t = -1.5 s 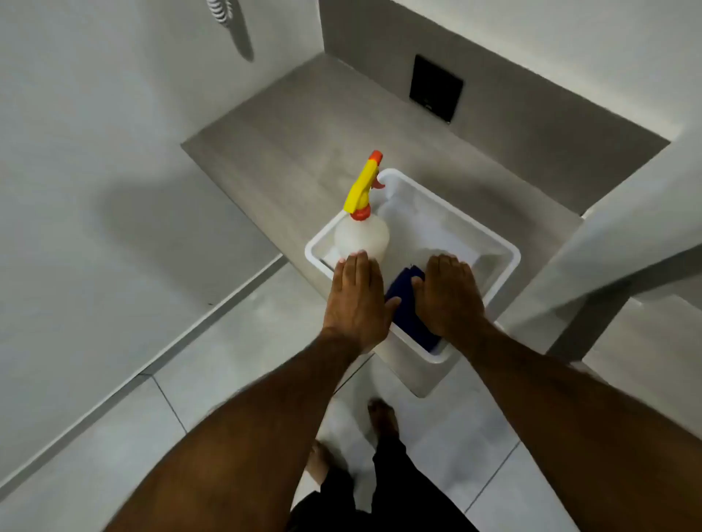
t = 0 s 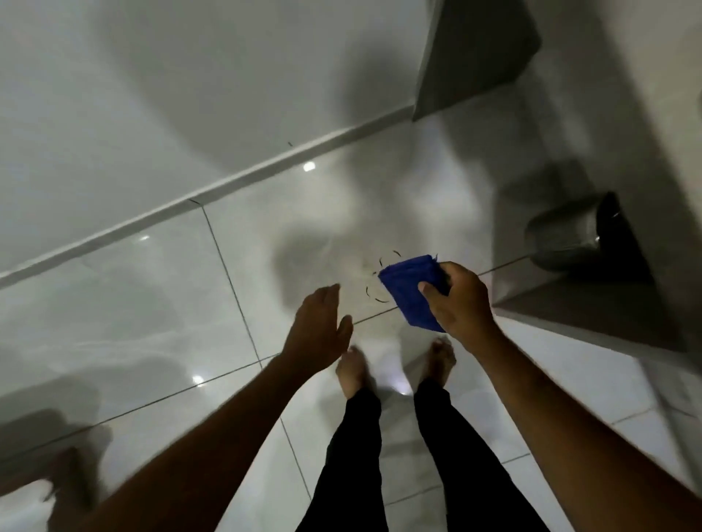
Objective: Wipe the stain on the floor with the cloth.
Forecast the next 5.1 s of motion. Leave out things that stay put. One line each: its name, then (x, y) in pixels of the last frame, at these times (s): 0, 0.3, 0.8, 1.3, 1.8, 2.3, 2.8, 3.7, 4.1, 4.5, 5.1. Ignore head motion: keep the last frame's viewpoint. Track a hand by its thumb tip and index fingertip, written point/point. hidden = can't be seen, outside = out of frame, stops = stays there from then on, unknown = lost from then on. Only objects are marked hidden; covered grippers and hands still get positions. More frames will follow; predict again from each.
folded blue cloth: (417, 291) (398, 305) (396, 306) (410, 301) (425, 281) (414, 276) (415, 260) (367, 250) (346, 244) (416, 260) (391, 242)
left hand: (348, 320)/(334, 289) (345, 328)/(329, 296) (350, 322)/(329, 284) (346, 323)/(325, 284) (348, 323)/(327, 281) (350, 321)/(326, 274) stops
right hand: (420, 285)/(425, 277) (400, 298)/(403, 297) (399, 305)/(405, 288) (404, 306)/(410, 287) (416, 282)/(431, 268) (403, 280)/(418, 262) (406, 262)/(426, 247) (368, 262)/(364, 242) (339, 258)/(343, 237) (403, 265)/(420, 251) (378, 247)/(393, 231)

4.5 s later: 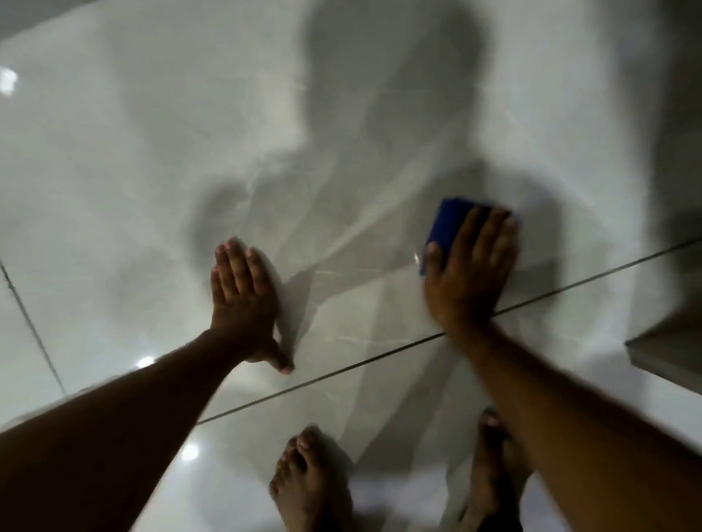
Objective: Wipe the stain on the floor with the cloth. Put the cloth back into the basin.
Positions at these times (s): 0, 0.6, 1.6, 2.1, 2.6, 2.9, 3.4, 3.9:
folded blue cloth: (463, 236) (404, 189) (493, 237) (394, 317) (414, 310) hidden hidden hidden
left hand: (300, 376)/(241, 250) (298, 384)/(243, 253) (298, 375)/(240, 248) (296, 375)/(235, 261) (350, 366)/(275, 286) unknown
right hand: (431, 246)/(474, 214) (373, 202)/(412, 162) (467, 244)/(499, 204) (391, 351)/(383, 303) (399, 315)/(425, 301) unknown

